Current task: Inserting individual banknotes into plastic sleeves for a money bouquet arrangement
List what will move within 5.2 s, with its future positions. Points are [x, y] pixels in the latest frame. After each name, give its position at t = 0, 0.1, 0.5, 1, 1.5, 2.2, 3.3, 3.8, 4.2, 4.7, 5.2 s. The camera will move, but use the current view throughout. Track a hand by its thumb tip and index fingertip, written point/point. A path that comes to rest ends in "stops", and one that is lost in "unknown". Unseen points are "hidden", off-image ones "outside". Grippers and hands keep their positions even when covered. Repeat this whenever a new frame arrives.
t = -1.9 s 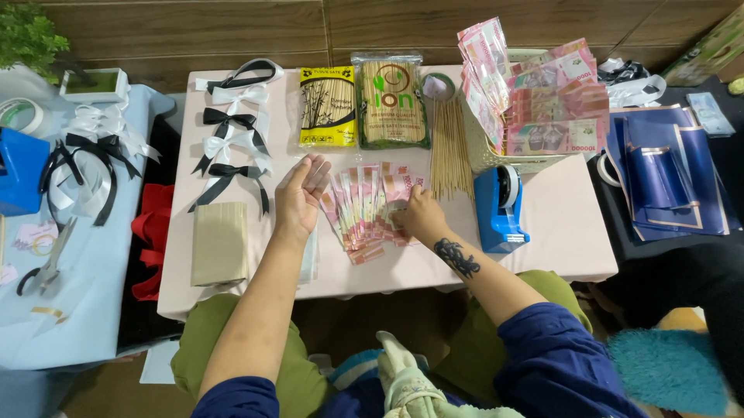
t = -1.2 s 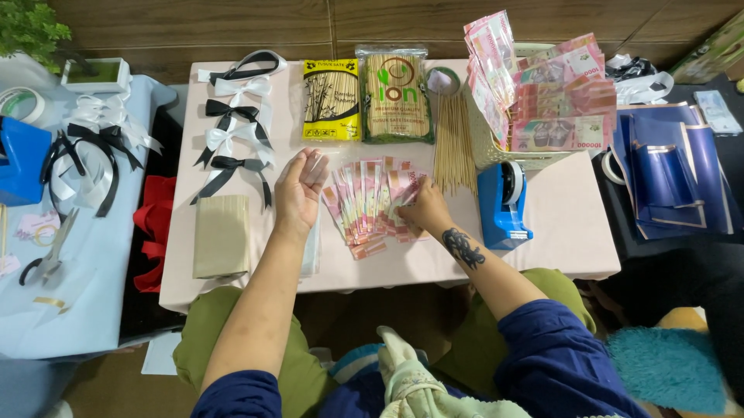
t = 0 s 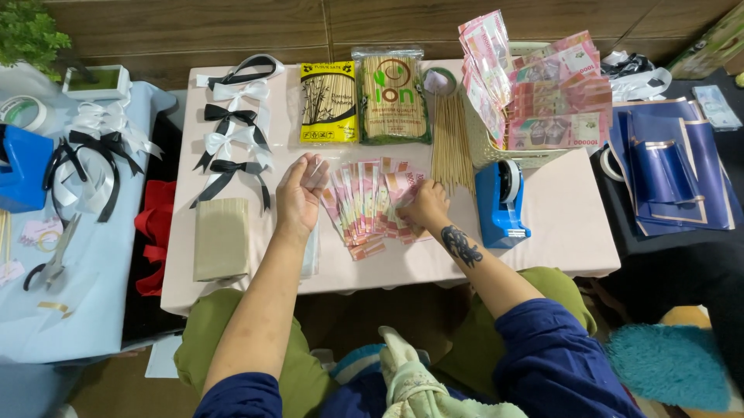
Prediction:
pink 100,000 rupiah banknote: [403, 202] [403, 202] [407, 195] [388, 196] [364, 179] [373, 165] [364, 181] [365, 181] [365, 180] [364, 180] [358, 177]
clear plastic sleeve: [316, 173] [316, 173] [320, 173] [344, 183] [322, 180] [301, 176] [303, 174] [304, 171] [306, 167] [315, 173] [329, 173]
left hand: [304, 160]/[310, 156] [304, 160]/[310, 155] [310, 159]/[315, 156] [348, 176]/[348, 172] [330, 166]/[328, 163] [309, 165]/[296, 156] [315, 162]/[303, 157] [319, 169]/[291, 154] [332, 170]/[298, 150] [333, 177]/[304, 156] [326, 173]/[316, 162]
right hand: [394, 215]/[423, 189] [396, 216]/[420, 187] [402, 210]/[418, 186] [391, 195]/[387, 182] [387, 194]/[386, 185] [398, 179]/[406, 181] [391, 191]/[390, 186] [392, 191]/[391, 181] stops

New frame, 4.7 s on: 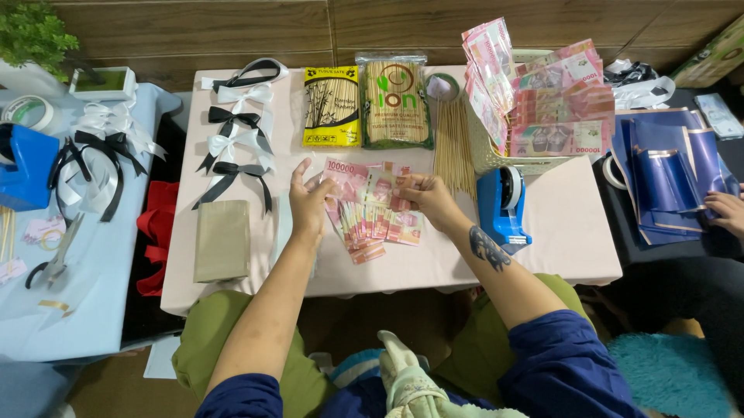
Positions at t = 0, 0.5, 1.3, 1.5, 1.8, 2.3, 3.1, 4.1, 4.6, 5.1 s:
pink 100,000 rupiah banknote: [366, 185] [360, 182] [349, 178] [349, 179] [347, 179] [345, 179] [349, 174] [349, 177] [341, 175] [341, 176]
clear plastic sleeve: [317, 176] [331, 177] [333, 175] [334, 176] [334, 176] [339, 176] [344, 172] [344, 176] stops
left hand: [335, 181]/[306, 159] [328, 177]/[319, 166] [329, 174]/[323, 179] [329, 173]/[322, 180] [334, 178]/[327, 181] [344, 184]/[338, 186] [320, 164]/[312, 151] [350, 183]/[339, 174] [344, 178]/[334, 176] [345, 178]/[334, 178]

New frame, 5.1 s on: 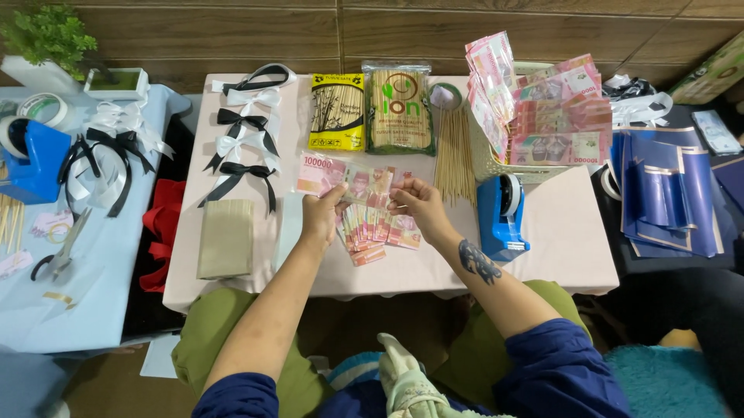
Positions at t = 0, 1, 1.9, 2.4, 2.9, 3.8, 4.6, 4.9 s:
pink 100,000 rupiah banknote: [345, 180] [342, 184] [353, 182] [355, 180] [350, 175] [380, 192] [373, 216] [375, 217]
clear plastic sleeve: [343, 180] [341, 184] [353, 182] [355, 180] [354, 175] [380, 192] [373, 213] [375, 215]
left hand: [349, 182]/[339, 182] [355, 189]/[347, 187] [336, 175]/[335, 181] [334, 171]/[335, 177] [330, 173]/[329, 181] [351, 215]/[349, 197] [361, 196]/[362, 187] [361, 206]/[363, 201]
right hand: [393, 192]/[393, 187] [388, 198]/[388, 196] [387, 191]/[389, 194] [393, 191]/[393, 193] [400, 182]/[398, 181] [419, 167]/[418, 166] [400, 189]/[409, 179] [397, 197]/[393, 186]

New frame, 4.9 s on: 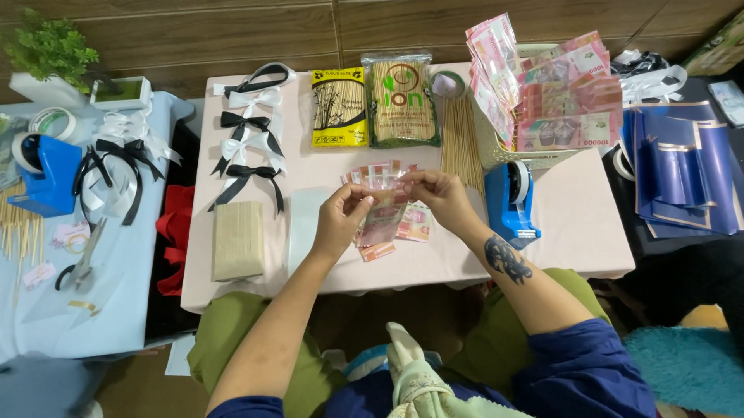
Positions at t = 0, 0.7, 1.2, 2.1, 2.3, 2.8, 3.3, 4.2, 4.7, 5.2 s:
pink 100,000 rupiah banknote: [384, 211] [388, 210] [387, 212] [389, 218] [394, 222] [386, 232] [386, 231] [373, 203] [366, 192] [367, 194]
clear plastic sleeve: [384, 209] [388, 206] [387, 212] [389, 218] [394, 222] [386, 232] [386, 231] [373, 203] [366, 192] [367, 194]
left hand: [370, 201]/[371, 195] [369, 196]/[366, 181] [375, 196]/[382, 182] [370, 202]/[371, 198] [380, 203]/[382, 199] [380, 201]/[378, 196] [380, 198]/[380, 194] [357, 194]/[357, 185] [360, 192]/[356, 179] [363, 194]/[358, 179]
right hand: [404, 189]/[400, 179] [403, 191]/[407, 174] [403, 193]/[400, 181] [406, 201]/[407, 200] [395, 211]/[392, 201] [399, 211]/[400, 208] [405, 211]/[405, 211] [391, 211]/[394, 202] [464, 192]/[470, 190] [464, 183]/[471, 184]

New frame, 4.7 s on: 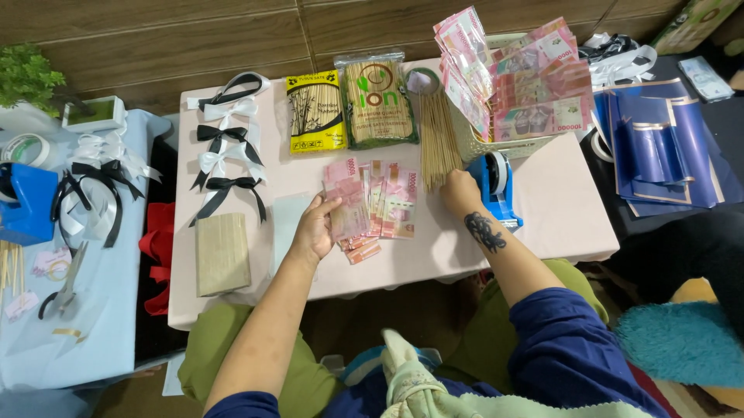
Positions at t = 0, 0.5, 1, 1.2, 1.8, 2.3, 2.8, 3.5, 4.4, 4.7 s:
pink 100,000 rupiah banknote: [346, 200] [348, 202] [319, 181] [315, 177] [315, 181] [369, 211] [376, 211] [392, 195] [383, 200] [383, 201]
clear plastic sleeve: [346, 200] [348, 202] [319, 181] [315, 177] [315, 181] [369, 211] [376, 211] [392, 195] [383, 200] [383, 201]
bamboo skewer: hidden hidden [360, 172] [340, 203] [333, 209] [372, 246] [376, 245] [388, 228] [385, 235] [383, 236]
left hand: [340, 200]/[335, 187] [343, 202]/[338, 187] [314, 181]/[307, 164] [306, 179]/[299, 162] [329, 187]/[299, 165] [382, 226]/[359, 188] [376, 224]/[358, 191] [392, 230]/[391, 219] [392, 226]/[385, 219] [389, 227]/[383, 219]
right hand: [447, 190]/[453, 188] [447, 182]/[454, 182] [391, 222]/[388, 225] [376, 242]/[374, 243] [366, 252]/[367, 251] [366, 202]/[368, 197] [373, 204]/[372, 201] [388, 183]/[389, 176] [383, 193]/[382, 186] [384, 193]/[381, 186]

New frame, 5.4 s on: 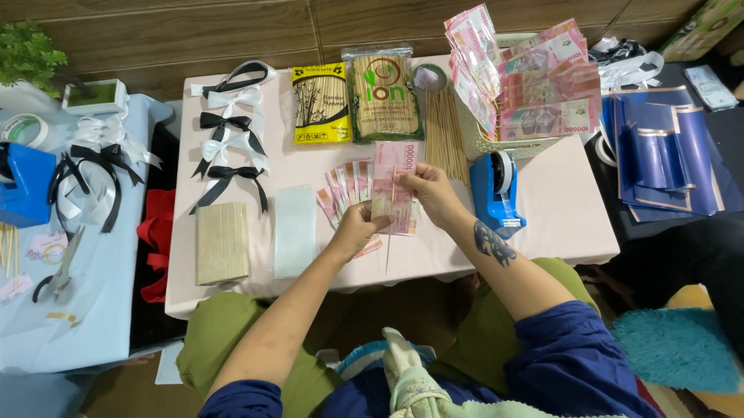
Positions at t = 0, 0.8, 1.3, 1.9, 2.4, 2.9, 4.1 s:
pink 100,000 rupiah banknote: [394, 187] [374, 166] [367, 162] [372, 166] [372, 166] [379, 168] [383, 179]
clear plastic sleeve: [394, 187] [374, 166] [367, 162] [372, 166] [372, 166] [379, 168] [383, 179]
bamboo skewer: [389, 221] [375, 201] [370, 199] [375, 200] [375, 201] [381, 202] [378, 214]
piece of clear tape: hidden hidden hidden [513, 221] [511, 229] [457, 227] [400, 157]
left hand: [394, 220]/[393, 210] [376, 202]/[376, 196] [371, 196]/[369, 191] [377, 200]/[374, 195] [376, 201]/[374, 195] [379, 204]/[378, 199] [381, 212]/[378, 199]
right hand: [394, 179]/[392, 172] [522, 215]/[522, 210] [515, 221]/[512, 219] [517, 226]/[518, 228] [515, 229]/[517, 234] [458, 233]/[457, 223] [404, 159]/[408, 155]

